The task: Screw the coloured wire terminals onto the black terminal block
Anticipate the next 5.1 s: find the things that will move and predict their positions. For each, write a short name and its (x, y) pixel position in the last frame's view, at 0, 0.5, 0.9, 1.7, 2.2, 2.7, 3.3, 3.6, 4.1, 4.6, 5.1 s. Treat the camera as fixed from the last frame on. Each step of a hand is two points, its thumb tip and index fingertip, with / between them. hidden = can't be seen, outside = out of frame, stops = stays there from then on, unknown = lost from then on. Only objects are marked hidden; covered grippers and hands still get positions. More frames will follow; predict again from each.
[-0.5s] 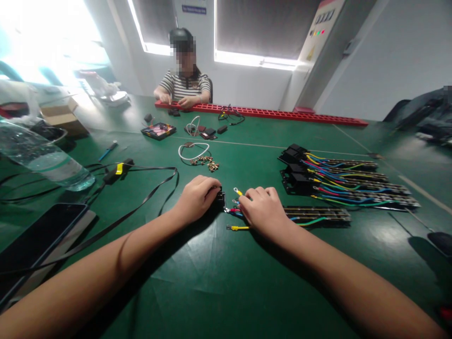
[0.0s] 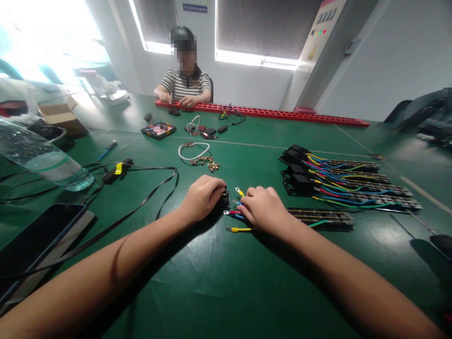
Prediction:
black terminal block: (223, 200) (222, 209) (222, 212) (224, 211) (223, 212) (223, 211) (221, 216) stops
left hand: (223, 188)/(224, 188) (221, 197)/(223, 198) (220, 202)/(223, 204) (222, 202)/(225, 203) (223, 202)/(225, 203) (223, 201)/(225, 202) (225, 203)/(227, 200) (227, 202)/(228, 200) (229, 203)/(228, 203) (230, 204)/(228, 204) (231, 206)/(228, 205)
right hand: (239, 206)/(245, 207) (234, 210)/(239, 214) (233, 213)/(243, 215) (235, 217)/(245, 220) (233, 210)/(245, 215) (233, 210)/(244, 215) (234, 206)/(242, 216) (235, 207)/(245, 217) (236, 208)/(242, 217) (235, 210)/(238, 217) (235, 211)/(239, 219)

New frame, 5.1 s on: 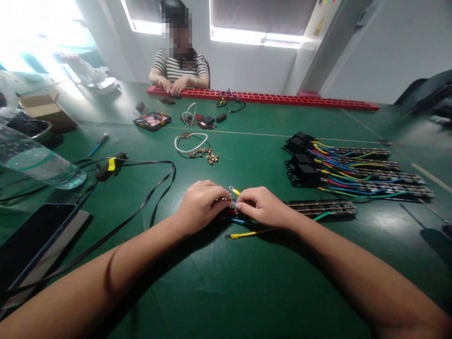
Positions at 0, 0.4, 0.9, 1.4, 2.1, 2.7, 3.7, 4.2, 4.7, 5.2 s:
black terminal block: (225, 213) (225, 213) (225, 213) (225, 213) (225, 213) (217, 203) (219, 201) (220, 203) stops
left hand: (233, 200)/(229, 199) (231, 201)/(232, 201) (230, 201)/(232, 200) (229, 201)/(231, 201) (228, 202)/(231, 203) (222, 213)/(223, 190) (223, 207)/(222, 190) (224, 212)/(224, 194) stops

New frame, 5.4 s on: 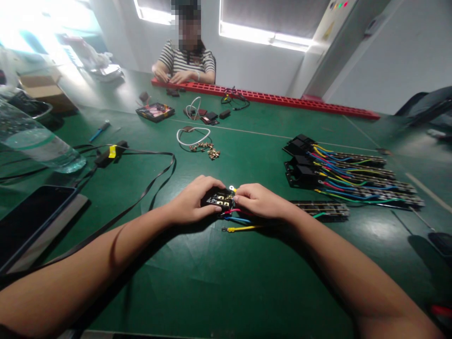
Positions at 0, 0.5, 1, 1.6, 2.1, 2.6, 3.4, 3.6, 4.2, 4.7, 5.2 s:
left hand: (222, 208)/(224, 190) (222, 208)/(225, 190) (222, 207)/(229, 194) (219, 203)/(229, 197) (218, 202)/(229, 195) (220, 203)/(228, 195) (218, 203)/(230, 197) (219, 203)/(228, 198) (219, 203)/(230, 198) (218, 202)/(230, 198) (219, 202)/(227, 195)

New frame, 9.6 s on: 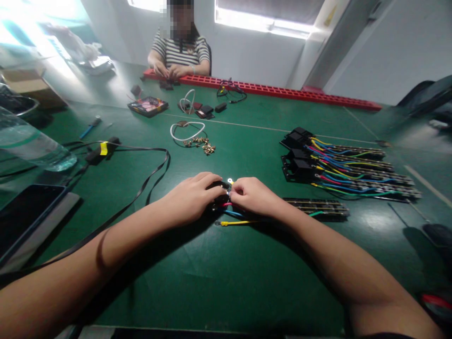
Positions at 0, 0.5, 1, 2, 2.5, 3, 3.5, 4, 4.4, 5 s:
black terminal block: (220, 196) (220, 196) (220, 197) (220, 196) (218, 198) (218, 198) (216, 193) (214, 192) stops
heating element with coloured wires: (302, 206) (302, 206) (301, 207) (300, 209) (299, 209) (296, 208) (292, 209) stops
left hand: (213, 197)/(224, 193) (215, 198)/(224, 193) (213, 198)/(224, 195) (217, 201)/(226, 193) (216, 201)/(225, 193) (214, 201)/(225, 193) (215, 201)/(224, 182) (217, 196)/(219, 176) (209, 181)/(213, 168) (199, 159)/(208, 156)
right hand: (233, 196)/(237, 203) (232, 194)/(238, 203) (232, 195)/(237, 202) (233, 196)/(233, 195) (233, 198)/(236, 194) (228, 208)/(233, 208) (214, 250)/(226, 255) (215, 253)/(226, 258) (214, 254)/(226, 258) (214, 259)/(226, 261)

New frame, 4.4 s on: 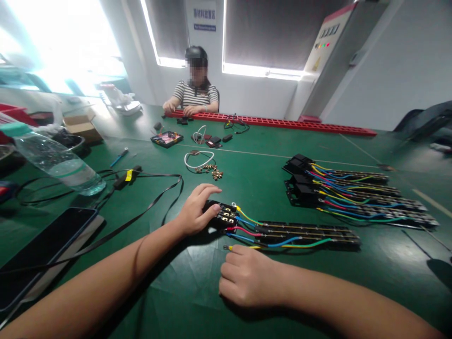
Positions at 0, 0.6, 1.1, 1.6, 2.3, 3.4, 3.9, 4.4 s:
left hand: (218, 205)/(222, 193) (208, 184)/(217, 181) (211, 183)/(218, 174) (212, 183)/(218, 177) (212, 185)/(211, 186) (213, 184)/(213, 183) (202, 185)/(205, 185) (206, 190)/(209, 189)

